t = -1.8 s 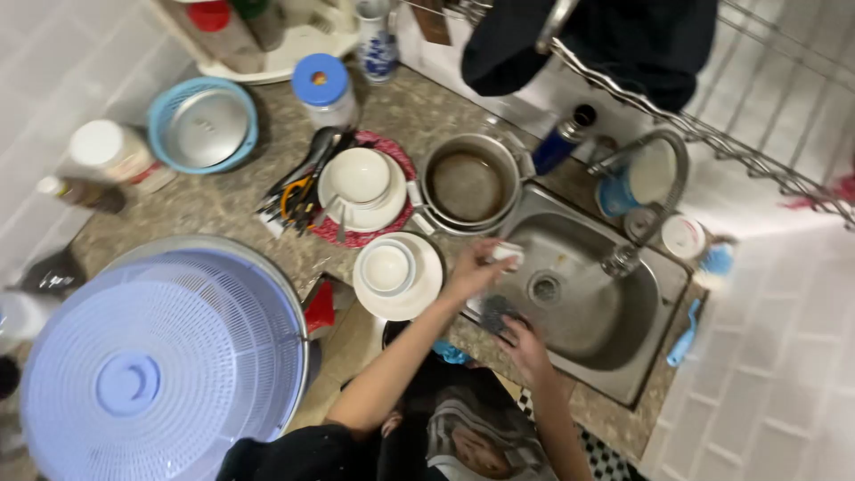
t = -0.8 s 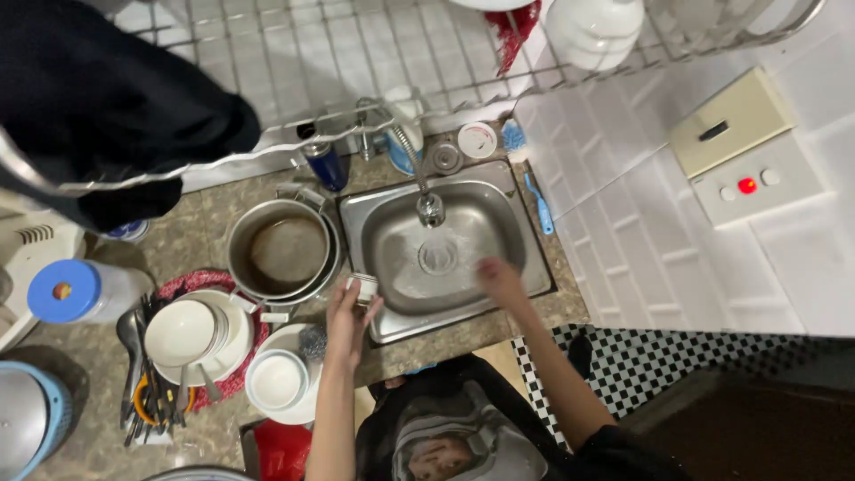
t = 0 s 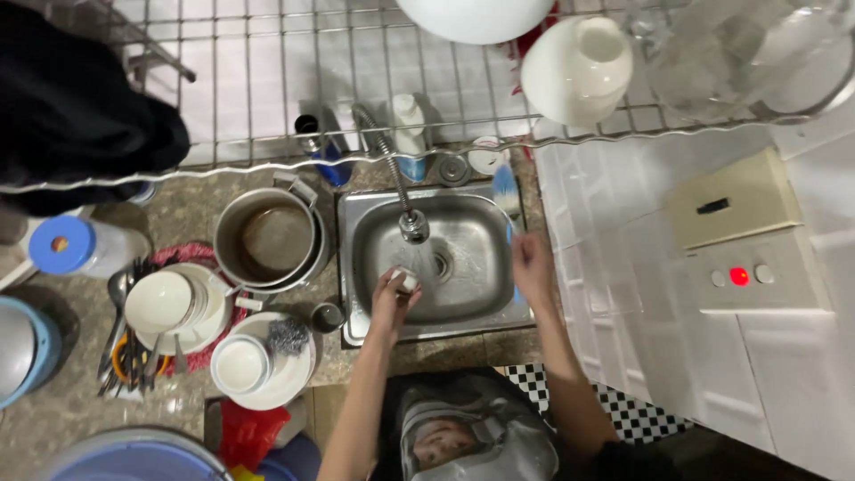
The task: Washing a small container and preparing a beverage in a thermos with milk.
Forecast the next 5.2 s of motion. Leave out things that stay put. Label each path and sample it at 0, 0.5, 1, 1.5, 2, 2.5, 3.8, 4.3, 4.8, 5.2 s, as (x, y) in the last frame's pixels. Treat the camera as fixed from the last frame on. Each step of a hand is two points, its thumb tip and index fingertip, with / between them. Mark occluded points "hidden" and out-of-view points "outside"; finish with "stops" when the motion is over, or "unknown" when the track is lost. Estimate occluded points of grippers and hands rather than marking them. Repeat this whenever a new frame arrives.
small white thermos stopper: (403, 281) (418, 275) (407, 270) (431, 272) (457, 254) (453, 248) (462, 252) (457, 243) (451, 246) (453, 255)
blue and white bottle brush: (513, 230) (448, 290) (444, 298) (458, 288) (489, 279) (485, 289) (490, 270) (487, 281) (484, 273) (491, 275)
left hand: (400, 274)/(400, 265) (423, 276)/(415, 262) (414, 269)/(407, 254) (435, 277)/(432, 262) (461, 260)/(456, 239) (458, 250)/(450, 237) (474, 258)/(463, 237) (467, 245)/(453, 226) (459, 248)/(450, 232) (465, 253)/(457, 238)
right hand: (514, 238)/(515, 240) (464, 307)/(463, 300) (462, 313)/(456, 305) (470, 315)/(467, 306) (493, 300)/(489, 293) (497, 310)/(495, 299) (496, 297)/(494, 284) (494, 305)/(494, 296) (492, 300)/(491, 289) (495, 297)/(496, 287)

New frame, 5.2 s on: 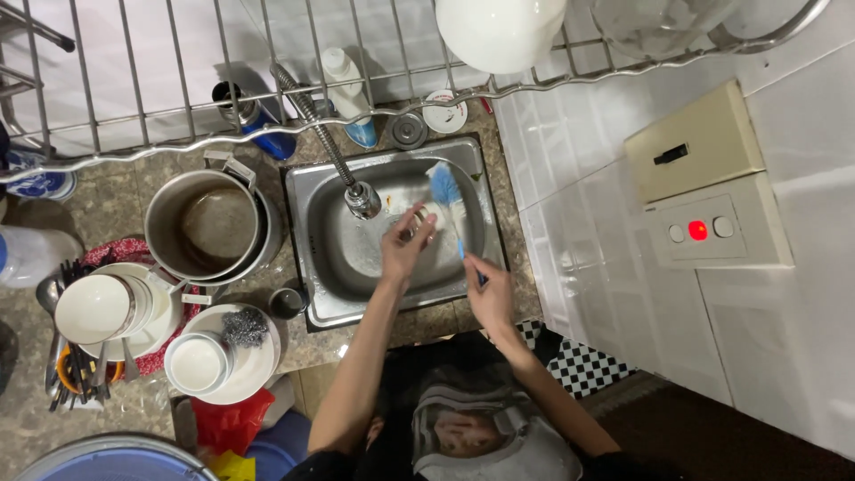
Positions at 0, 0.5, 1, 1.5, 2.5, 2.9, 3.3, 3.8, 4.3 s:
small white thermos stopper: (418, 220) (419, 211) (416, 220) (411, 224) (428, 229) (417, 224) (436, 228) (419, 225) (416, 221)
blue and white bottle brush: (458, 238) (451, 241) (440, 234) (426, 252) (450, 246) (450, 261) (459, 248) (442, 262) (447, 244)
left hand: (430, 217)/(421, 202) (420, 203)/(416, 192) (401, 204)/(418, 202) (396, 202)/(417, 206) (413, 218)/(419, 213) (401, 213)/(406, 209) (417, 212)/(420, 212) stops
right hand: (465, 260)/(465, 250) (462, 263)/(462, 251) (451, 262)/(447, 254) (444, 272)/(438, 259) (461, 277)/(458, 264) (464, 288)/(459, 275) (466, 277)/(463, 265) (460, 289)/(453, 274) (458, 278)/(454, 264)

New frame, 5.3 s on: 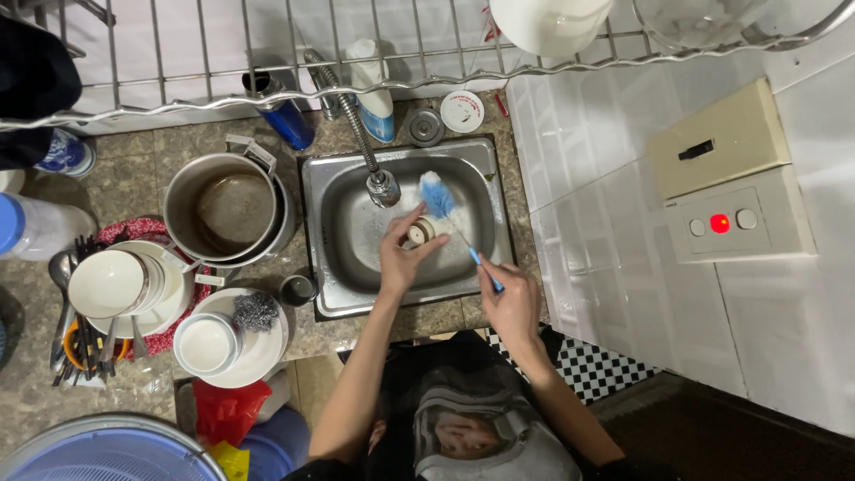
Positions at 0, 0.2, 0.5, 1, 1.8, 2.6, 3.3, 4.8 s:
small white thermos stopper: (419, 232) (415, 220) (411, 213) (424, 228) (399, 220) (403, 239) stops
blue and white bottle brush: (466, 243) (465, 251) (460, 255) (466, 245) (454, 269) (460, 287) (473, 286) (468, 278)
left hand: (444, 239)/(424, 203) (435, 226)/(409, 207) (433, 221)/(415, 209) (441, 240)/(425, 214) (415, 226)/(403, 208) (398, 254)/(416, 227) (410, 245)/(420, 217) (414, 247)/(417, 217)
right hand: (480, 273)/(477, 258) (480, 280)/(477, 266) (475, 284)/(471, 267) (477, 276)/(473, 264) (473, 299)/(467, 282) (485, 305)/(477, 298) (497, 304)/(488, 299) (493, 301)/(485, 288)

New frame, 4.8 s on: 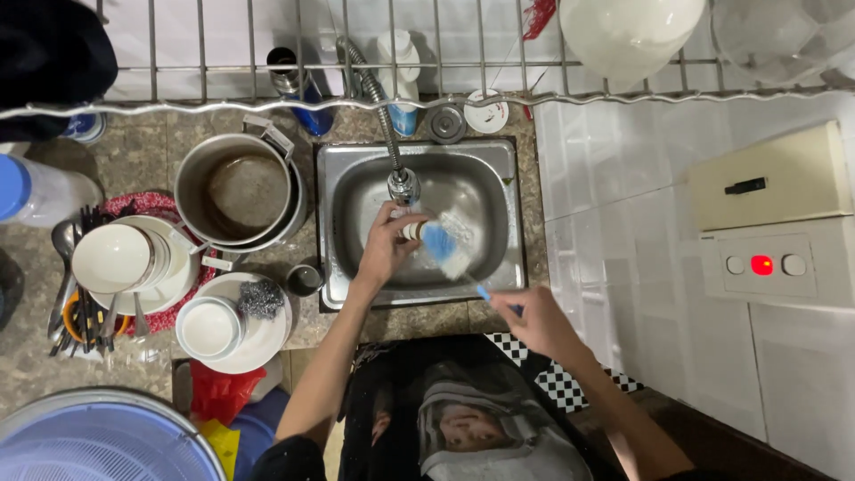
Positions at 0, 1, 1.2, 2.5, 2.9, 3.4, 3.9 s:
small white thermos stopper: (413, 231) (434, 244) (430, 239) (441, 238) (443, 238) (424, 227) (424, 231)
blue and white bottle brush: (473, 282) (480, 265) (471, 272) (470, 268) (466, 259) (466, 268) (466, 272)
left hand: (420, 246)/(426, 217) (432, 243)/(437, 227) (435, 239)/(433, 219) (427, 226)/(442, 223) (429, 230)/(442, 216) (438, 231)/(422, 204) (452, 235)/(431, 204)
right hand: (496, 308)/(489, 293) (490, 292)/(482, 301) (486, 290)/(479, 301) (467, 273)/(466, 282) (468, 267)/(459, 277) (466, 274)/(465, 288) (470, 279)/(468, 284)

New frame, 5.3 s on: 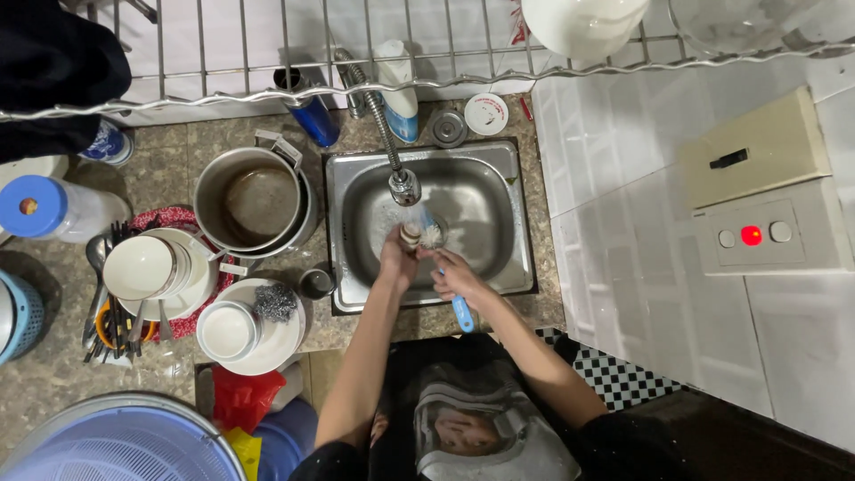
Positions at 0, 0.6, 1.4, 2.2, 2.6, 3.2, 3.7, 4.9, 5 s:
blue and white bottle brush: (440, 263) (444, 264) (439, 266) (450, 258) (453, 272) (462, 262) (460, 276) (470, 275) (470, 276)
left hand: (399, 224)/(410, 223) (415, 226)/(412, 218) (407, 228)/(410, 223) (425, 241)/(415, 221) (427, 236)/(420, 209) (417, 233)/(409, 227) (399, 227)/(407, 223) (407, 243)/(397, 216) (409, 245)/(399, 215)
right hand: (432, 259)/(416, 261) (435, 261)/(430, 264) (437, 267)/(430, 266) (442, 254)/(438, 254) (447, 264)/(440, 264) (454, 256)/(440, 260) (457, 282)/(445, 276) (475, 278)/(452, 283) (476, 279)/(452, 284)

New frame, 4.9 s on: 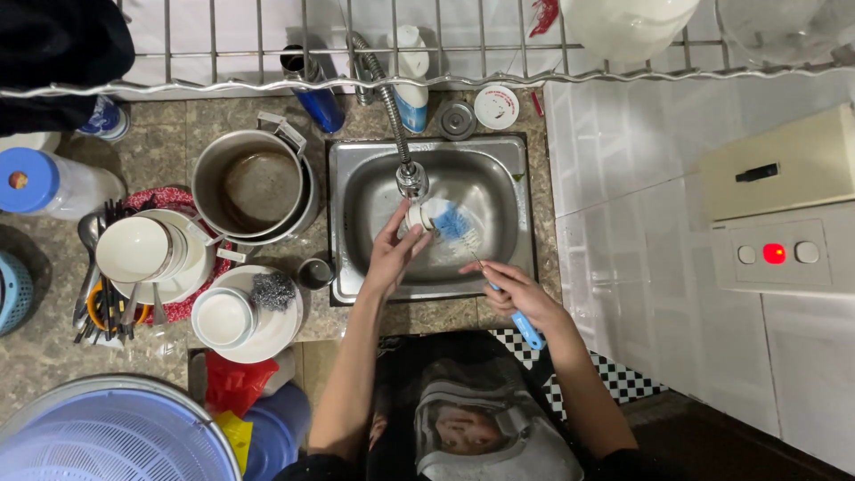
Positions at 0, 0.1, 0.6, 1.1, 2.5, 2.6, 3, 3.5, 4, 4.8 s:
small white thermos stopper: (421, 216) (421, 216) (425, 220) (417, 220) (405, 233) (405, 231) (391, 223) (388, 234) (405, 231) (429, 230)
blue and white bottle brush: (481, 265) (481, 265) (489, 273) (480, 278) (469, 276) (467, 274) (458, 277) (445, 280) (442, 287) (450, 280)
left hand: (417, 229)/(407, 200) (419, 231)/(410, 200) (423, 233)/(416, 200) (420, 234)/(412, 206) (388, 221)/(402, 215) (393, 225)/(399, 209) (393, 220)/(385, 202) (399, 231)/(392, 217) (394, 224)/(409, 217) (420, 227)/(423, 218)
right hand: (487, 268)/(462, 272) (488, 269)/(463, 273) (496, 278)/(496, 291) (494, 283)/(490, 291) (466, 283)/(453, 273) (465, 282)/(456, 268) (460, 286)/(456, 271) (445, 287)/(445, 272) (439, 289)/(430, 282) (441, 269)/(427, 270)

